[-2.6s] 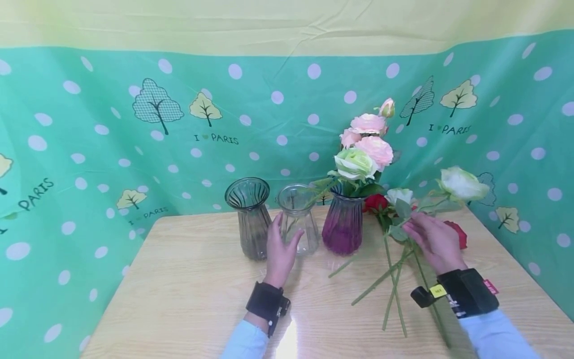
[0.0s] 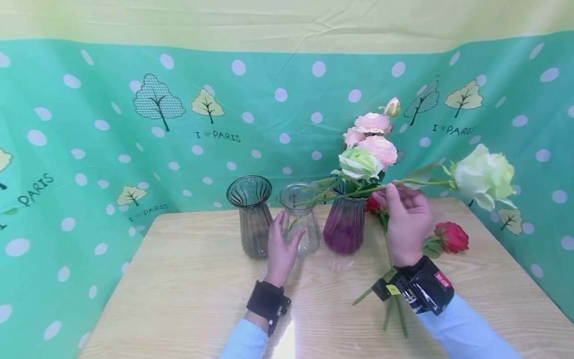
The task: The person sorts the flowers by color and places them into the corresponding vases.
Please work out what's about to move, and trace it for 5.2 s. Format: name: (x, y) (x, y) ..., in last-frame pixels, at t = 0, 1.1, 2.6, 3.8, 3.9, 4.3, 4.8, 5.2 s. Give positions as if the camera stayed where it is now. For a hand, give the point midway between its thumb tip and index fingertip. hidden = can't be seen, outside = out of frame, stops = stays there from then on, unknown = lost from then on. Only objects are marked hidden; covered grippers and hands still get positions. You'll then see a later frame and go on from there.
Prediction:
pale green rose: (483, 177) (416, 162) (357, 163) stops
right hand: (389, 185) (345, 182) (316, 195) (378, 219) (391, 218) (420, 236) (412, 242) (412, 242)

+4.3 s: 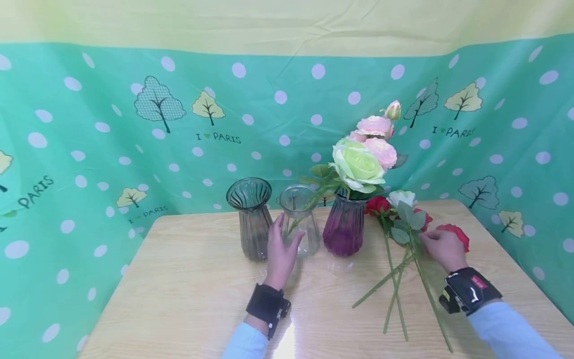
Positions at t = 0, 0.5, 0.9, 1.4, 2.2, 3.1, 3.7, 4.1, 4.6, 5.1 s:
pale green rose: (402, 199) (402, 199) (402, 196) (429, 187) (481, 178) (508, 191) (514, 179) (487, 177) (436, 175) (400, 172)
right hand: (421, 238) (412, 243) (412, 244) (412, 228) (414, 200) (417, 193) (400, 192) (380, 194) (351, 197) (330, 199)

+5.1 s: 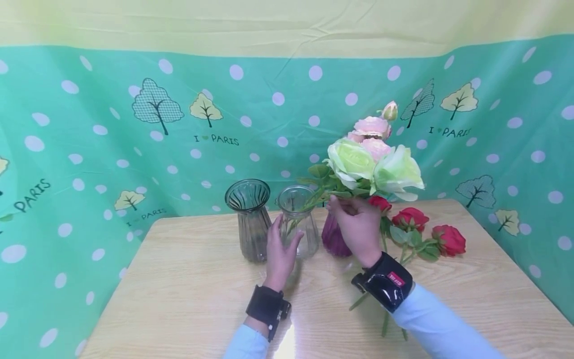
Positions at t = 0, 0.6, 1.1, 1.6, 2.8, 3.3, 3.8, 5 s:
pale green rose: (397, 173) (366, 182) (357, 192) (349, 195) stops
red rose: (449, 240) (449, 240) (449, 240) (449, 240) (449, 240) (449, 240) (450, 247) (495, 264)
left hand: (287, 224) (287, 225) (287, 224) (287, 225) (253, 230) (238, 225) stops
right hand: (328, 200) (312, 207) (310, 213) (326, 225) (418, 260) (414, 256) (415, 253) (416, 238)

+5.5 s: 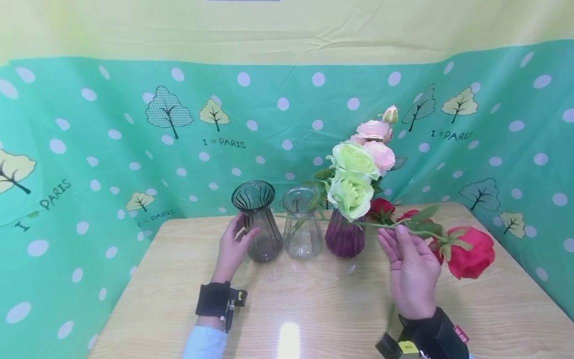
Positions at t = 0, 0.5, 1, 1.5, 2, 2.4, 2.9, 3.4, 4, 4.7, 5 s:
red rose: (469, 252) (457, 260) (457, 261) (399, 240) (351, 204) (318, 201) (278, 197) (258, 191) (243, 190) (234, 205) (225, 205)
right hand: (398, 228) (366, 232) (353, 228) (310, 219) (279, 205) (264, 202) (257, 207) (254, 212) (240, 206) (244, 222) (257, 241)

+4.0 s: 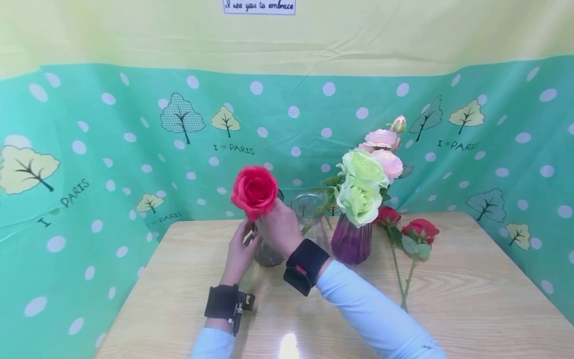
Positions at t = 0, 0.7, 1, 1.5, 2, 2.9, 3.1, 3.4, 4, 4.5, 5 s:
red rose: (255, 192) (246, 208) (238, 207) stops
red rose: (421, 230) (421, 230) (421, 230) (421, 230) (421, 230) (421, 230) (424, 229) (425, 227) (425, 223) (458, 224) (496, 237)
right hand: (251, 209) (254, 225) (267, 244) (343, 251) (405, 246) (417, 260) (418, 261) (418, 261) (418, 251) (420, 243) (401, 238)

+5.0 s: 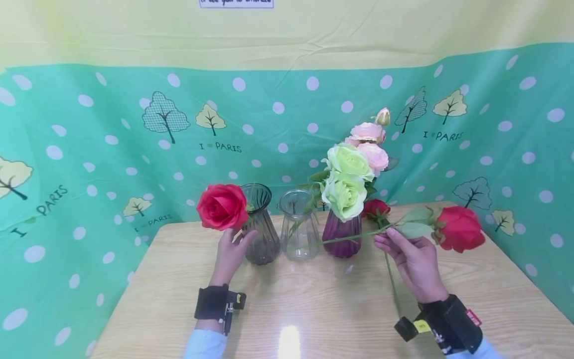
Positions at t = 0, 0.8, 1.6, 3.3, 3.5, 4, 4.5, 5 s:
red rose: (459, 228) (447, 257) (384, 250) (280, 218) (269, 211) (257, 194) (251, 193) (243, 197)
right hand: (388, 231) (363, 223) (309, 219) (264, 231) (258, 213) (253, 206) (251, 207) (243, 207)

